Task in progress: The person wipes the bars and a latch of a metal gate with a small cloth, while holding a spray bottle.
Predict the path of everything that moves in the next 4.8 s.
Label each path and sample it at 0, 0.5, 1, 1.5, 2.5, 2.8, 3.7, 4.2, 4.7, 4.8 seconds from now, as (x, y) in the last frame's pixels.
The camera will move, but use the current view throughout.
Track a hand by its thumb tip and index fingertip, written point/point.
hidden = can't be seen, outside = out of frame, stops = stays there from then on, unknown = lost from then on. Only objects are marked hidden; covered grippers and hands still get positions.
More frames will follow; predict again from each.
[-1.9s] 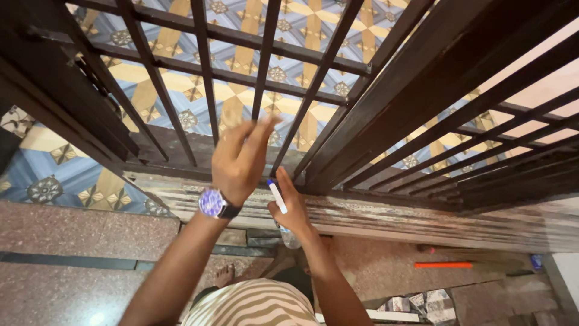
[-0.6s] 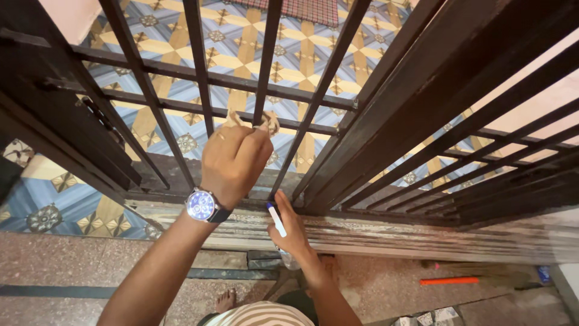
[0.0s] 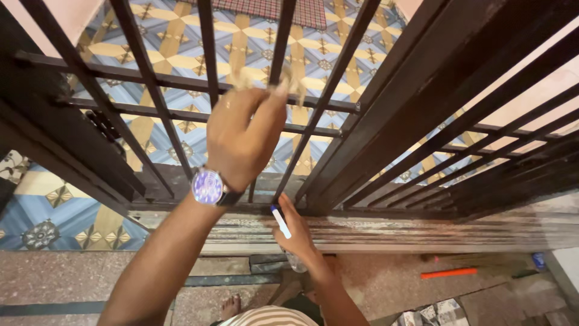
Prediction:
small beige cloth: (270, 85) (280, 88) (273, 140) (259, 174) (268, 184) (270, 195) (247, 197) (249, 198) (244, 201) (245, 202)
clear spray bottle with white and blue nozzle: (292, 251) (293, 251) (288, 255) (287, 228) (285, 231) (286, 271) (274, 249) (271, 263) (282, 260) (279, 261)
left hand: (281, 100)/(287, 86) (286, 103)/(295, 87) (274, 153)/(278, 144) (265, 185)/(265, 183) (271, 204)/(274, 190) (268, 213)/(275, 202) (242, 200)/(249, 187) (241, 201)/(247, 190) (241, 200)/(236, 194) (242, 201)/(237, 200)
right hand: (280, 227)/(281, 197) (282, 227)/(284, 196) (289, 236)/(287, 207) (297, 204)/(296, 171) (294, 204)/(296, 171) (293, 249)/(292, 222) (289, 244)/(283, 237) (277, 257)/(273, 243) (290, 245)/(291, 234) (285, 249)/(283, 238)

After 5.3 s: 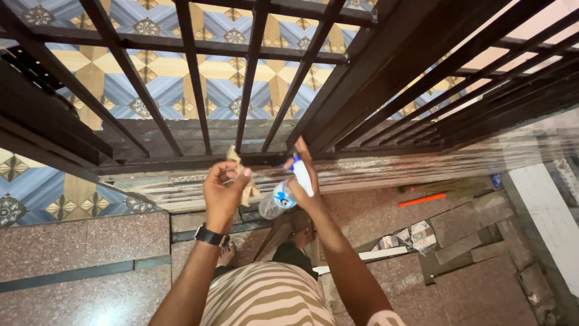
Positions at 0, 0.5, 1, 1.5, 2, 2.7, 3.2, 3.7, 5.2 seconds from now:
small beige cloth: (242, 177) (218, 157) (253, 150) (255, 140) (231, 178) (224, 202) (237, 138) (276, 47) (294, 36)
clear spray bottle with white and blue nozzle: (283, 195) (286, 188) (286, 186) (285, 186) (282, 187) (283, 189) (294, 195) stops
left hand: (247, 172)/(240, 167) (235, 163)/(228, 169) (259, 159)/(249, 144) (248, 163)/(252, 135) (218, 175)/(220, 170) (233, 204)/(227, 206) (239, 129)/(238, 146) (282, 30)/(266, 7) (279, 81)/(289, 40)
right hand: (294, 180)/(292, 152) (291, 170)/(280, 146) (291, 169)/(280, 147) (291, 167)/(281, 152) (292, 167)/(284, 156) (292, 171)/(284, 157) (296, 175)/(285, 146) stops

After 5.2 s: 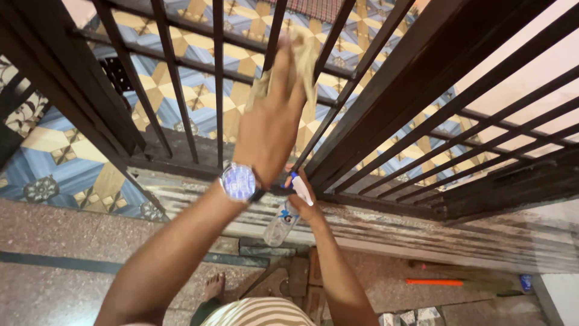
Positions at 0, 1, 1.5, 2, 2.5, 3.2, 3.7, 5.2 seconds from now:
small beige cloth: (299, 65) (287, 80) (248, 159) (249, 169) (253, 175) (252, 183) (230, 182) (270, 173)
left hand: (280, 99)/(294, 68) (281, 109)/(290, 73) (253, 171)/(257, 146) (261, 184)/(270, 160) (262, 187)/(258, 148) (242, 195)/(247, 175) (222, 176)/(230, 181) (273, 171)/(275, 161)

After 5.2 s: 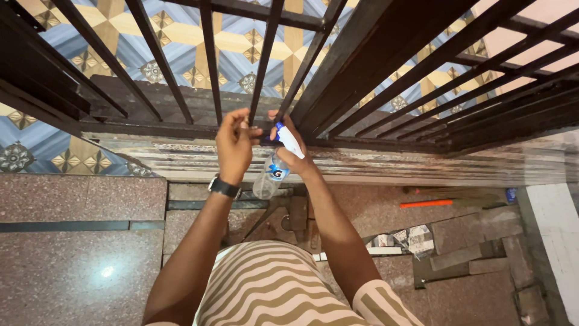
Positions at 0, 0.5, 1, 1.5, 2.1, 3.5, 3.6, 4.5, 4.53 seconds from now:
small beige cloth: (243, 126) (245, 132) (244, 118) (251, 117) (249, 128) (264, 70) (261, 93) (273, 56) (272, 59)
left hand: (247, 123)/(247, 112) (245, 131)/(247, 117) (245, 123)/(244, 108) (251, 125)/(246, 107) (253, 130)/(248, 119) (261, 81)/(257, 59) (260, 101)/(255, 83) (268, 77)/(266, 51) (268, 80)/(265, 56)
right hand: (279, 150)/(273, 115) (283, 152)/(273, 120) (280, 155)/(272, 121) (281, 157)/(273, 120) (281, 156)/(274, 120) (283, 159)/(275, 121) stops

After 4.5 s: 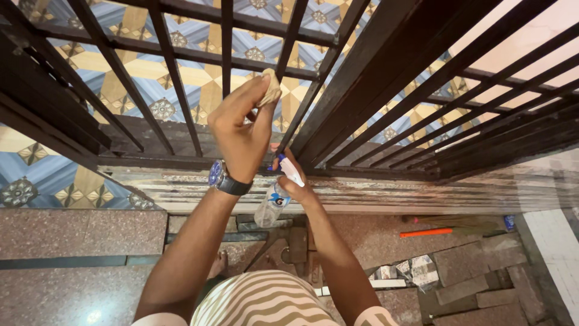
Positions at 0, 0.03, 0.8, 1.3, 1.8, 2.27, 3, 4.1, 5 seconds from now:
small beige cloth: (270, 88) (269, 90) (276, 93) (280, 56) (298, 48) (287, 73) (290, 57) (279, 93) (254, 155)
left hand: (266, 105)/(263, 84) (266, 107)/(263, 88) (271, 101)/(273, 82) (283, 64)/(284, 47) (306, 49)/(304, 39) (291, 71)/(293, 68) (280, 74)/(284, 67) (272, 107)/(276, 100) (250, 160)/(253, 154)

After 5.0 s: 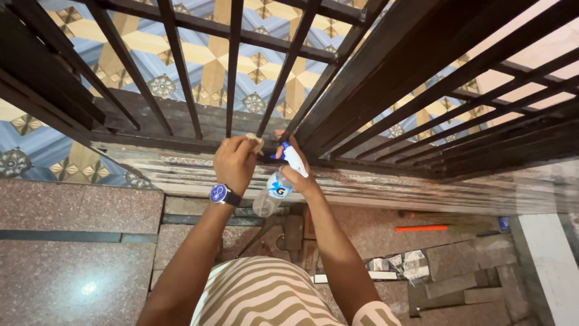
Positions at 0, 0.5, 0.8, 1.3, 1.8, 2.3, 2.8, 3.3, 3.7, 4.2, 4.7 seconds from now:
small beige cloth: (255, 143) (258, 158) (261, 143) (264, 134) (271, 117) (279, 102) (279, 97) (234, 85) (283, 82) (275, 65) (293, 60)
left hand: (251, 149)/(255, 142) (258, 152)/(258, 152) (256, 146)/(258, 141) (261, 139)/(261, 134) (265, 133)/(260, 132) (276, 121)/(267, 118) (277, 111)/(264, 108) (240, 99)/(217, 93) (285, 95)/(289, 84) (282, 75)/(276, 69) (294, 64)/(291, 61)
right hand: (284, 169)/(279, 134) (281, 169)/(276, 133) (283, 170)/(276, 133) (279, 167)/(278, 132) (272, 167)/(279, 136) (277, 166)/(276, 140) (278, 169)/(276, 138) (279, 170)/(274, 135) stops

